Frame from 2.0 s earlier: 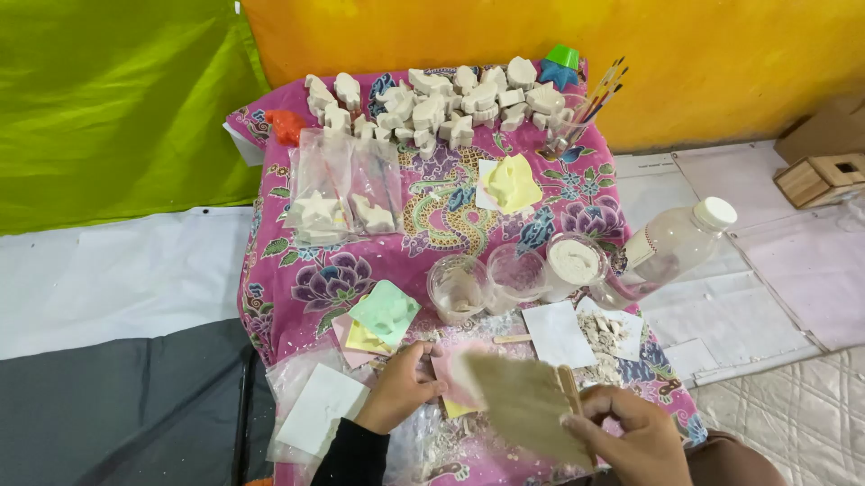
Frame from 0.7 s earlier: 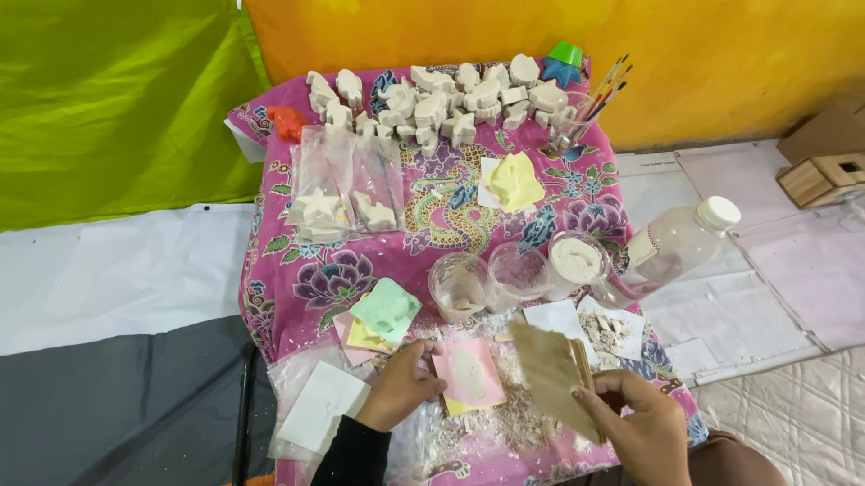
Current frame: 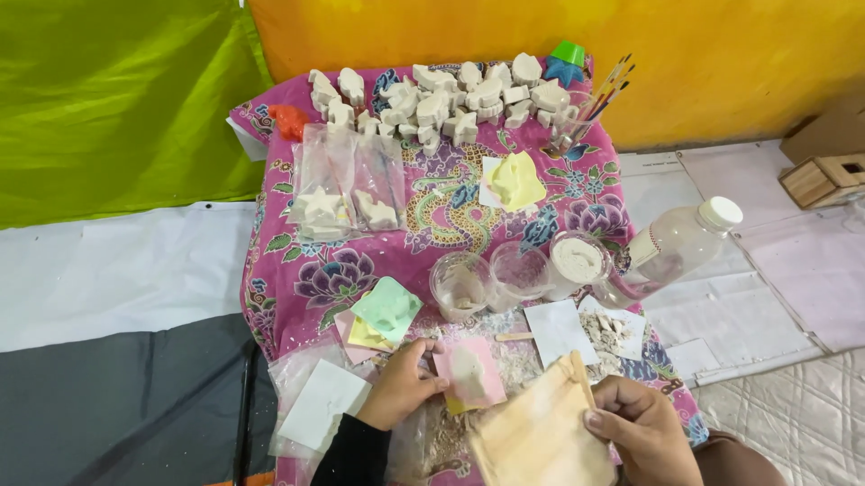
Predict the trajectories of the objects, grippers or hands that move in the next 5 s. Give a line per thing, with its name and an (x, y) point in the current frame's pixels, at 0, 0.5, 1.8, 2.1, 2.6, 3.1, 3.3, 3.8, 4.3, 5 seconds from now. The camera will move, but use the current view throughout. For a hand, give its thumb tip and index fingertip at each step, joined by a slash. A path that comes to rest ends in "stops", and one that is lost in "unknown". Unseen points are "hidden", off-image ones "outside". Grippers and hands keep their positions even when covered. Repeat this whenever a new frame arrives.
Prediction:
wooden popsicle-stick board: (542, 435) (559, 446) (564, 380) (558, 380) (555, 387) (608, 388) (557, 393) (541, 412) (528, 427) (546, 398)
right hand: (586, 415)/(595, 418) (597, 426)/(612, 430) (596, 397)/(581, 384) (588, 394)/(576, 385) (596, 396)/(585, 385) (650, 396)/(637, 376) (590, 400)/(586, 386) (588, 411)/(579, 404) (582, 422)/(578, 416) (588, 416)/(590, 409)

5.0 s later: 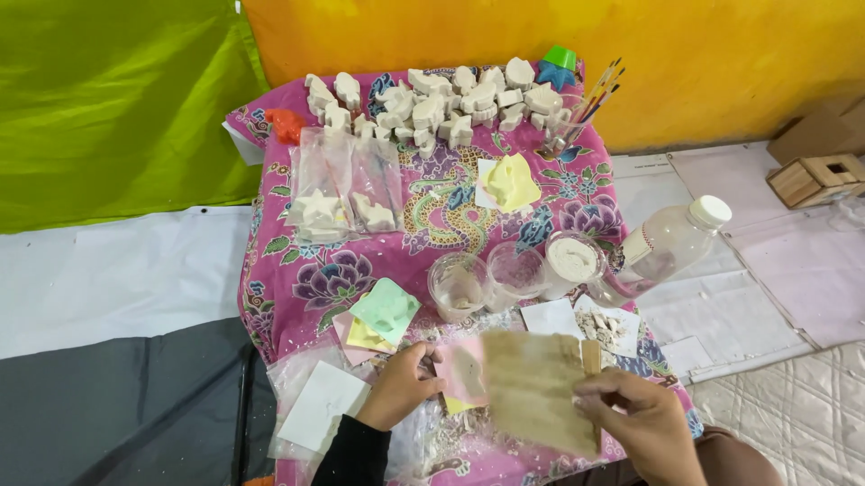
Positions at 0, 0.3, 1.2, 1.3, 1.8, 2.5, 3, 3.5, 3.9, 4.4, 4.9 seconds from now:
wooden popsicle-stick board: (542, 392) (544, 427) (537, 396) (559, 383) (561, 371) (519, 421) (525, 432) (527, 435) (546, 371) (545, 372) (551, 385)
right hand: (582, 408)/(584, 401) (591, 421)/(597, 408) (580, 399)/(576, 382) (583, 399)/(583, 384) (581, 386)/(609, 383) (571, 403)/(611, 391) (571, 415)/(612, 395) (570, 414)/(608, 393) (572, 386)/(599, 388) (576, 383)/(603, 387) (594, 381)/(620, 374)

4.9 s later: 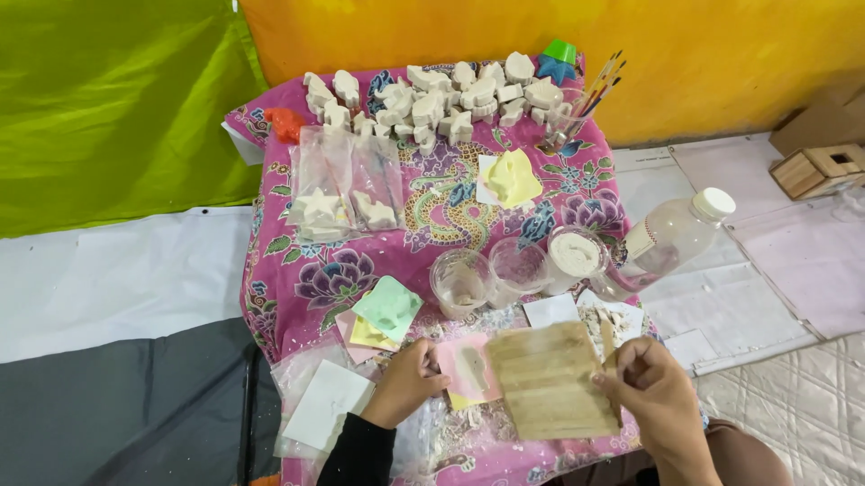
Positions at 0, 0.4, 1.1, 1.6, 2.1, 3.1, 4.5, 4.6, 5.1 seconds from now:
wooden popsicle-stick board: (553, 382) (576, 368) stops
left hand: (447, 379)/(434, 369) (444, 368)/(436, 353) (441, 360)/(438, 349) (445, 364)/(439, 349) (438, 382)/(448, 351) (442, 372)/(447, 360) (446, 374)/(441, 348) (447, 377)/(443, 346) (452, 381)/(446, 345)
right hand: (596, 377)/(622, 370) (615, 366)/(621, 359) (503, 378)/(509, 379) (509, 376)/(515, 376) (508, 379)/(512, 361) (504, 385)/(524, 332) (508, 359)/(501, 336) (509, 362)/(509, 338) (506, 389)/(520, 335)

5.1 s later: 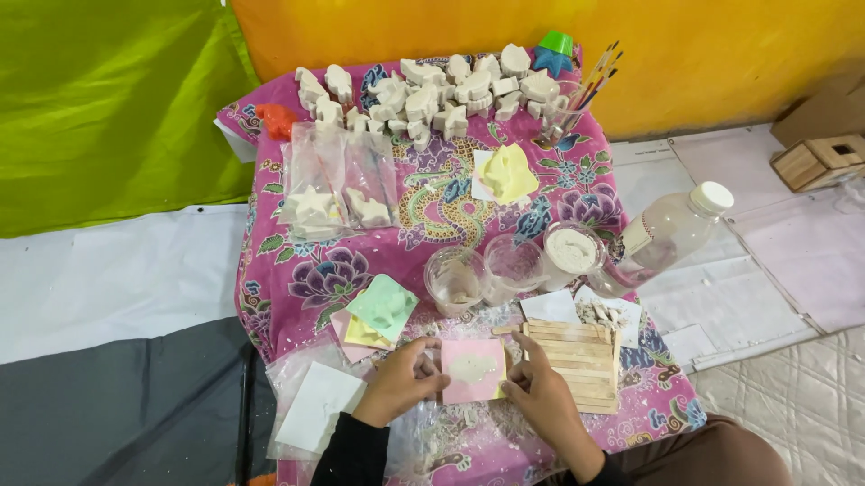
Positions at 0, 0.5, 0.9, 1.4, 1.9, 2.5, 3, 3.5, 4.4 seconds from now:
wooden popsicle-stick board: (573, 366) (573, 366) (573, 366) (569, 367) (576, 376) (582, 373) (530, 420) (532, 447) (578, 390)
left hand: (448, 379)/(442, 343) (436, 357)/(436, 356) (434, 364)/(433, 366) (437, 361)/(433, 352) (442, 363)/(439, 355) (435, 357)/(433, 353) (445, 378)/(439, 343) (444, 385)/(431, 325) (448, 378)/(433, 322)
right hand: (504, 387)/(517, 332) (507, 370)/(527, 322) (505, 369)/(522, 321) (572, 375)/(626, 342) (600, 386)/(601, 362) (600, 397)/(608, 393) (580, 421)/(592, 421) (586, 439)/(616, 362) (604, 398)/(619, 354)

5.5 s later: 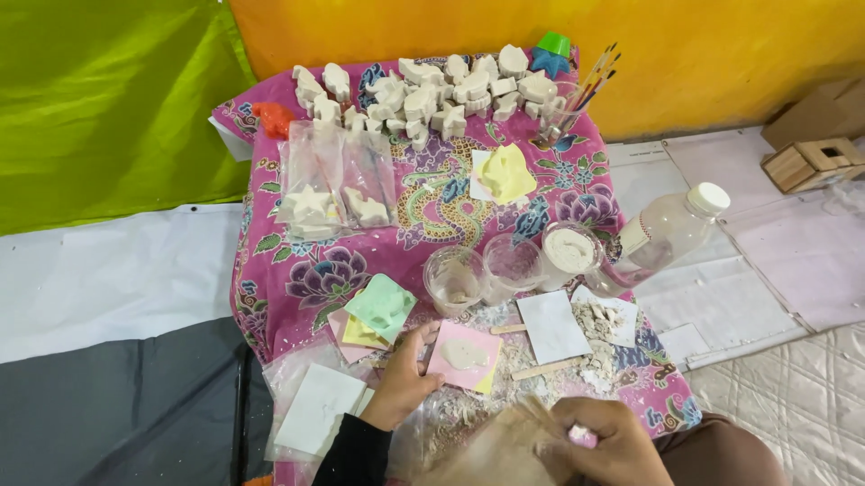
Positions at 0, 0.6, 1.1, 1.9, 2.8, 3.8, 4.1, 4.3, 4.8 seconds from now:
wooden popsicle-stick board: (497, 452) (526, 400) (506, 426) (510, 421) (546, 357) (536, 376) (549, 357) (535, 376) (528, 378)
right hand: (542, 444)/(549, 441) (569, 410)/(576, 410) (561, 420)/(575, 425) (558, 420)/(575, 422) (566, 392)/(575, 396) (563, 395)/(577, 407) (565, 388)/(577, 398) (565, 391)/(571, 401) (560, 396)/(571, 405)

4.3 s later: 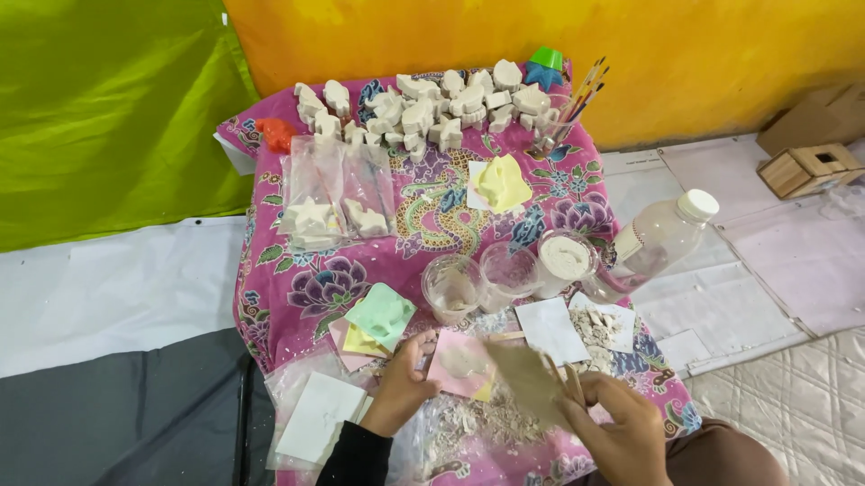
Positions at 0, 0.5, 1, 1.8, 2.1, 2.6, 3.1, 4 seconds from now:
wooden popsicle-stick board: (532, 383) (525, 385) (526, 382) (543, 360) (523, 400) (523, 395) (534, 383) (517, 449)
right hand: (562, 398)/(568, 408) (557, 403)/(569, 412) (558, 400)/(569, 411) (562, 390)/(571, 399) (559, 409)/(566, 414) (560, 406)/(572, 416) (559, 404)/(564, 408) (562, 444)/(573, 443)

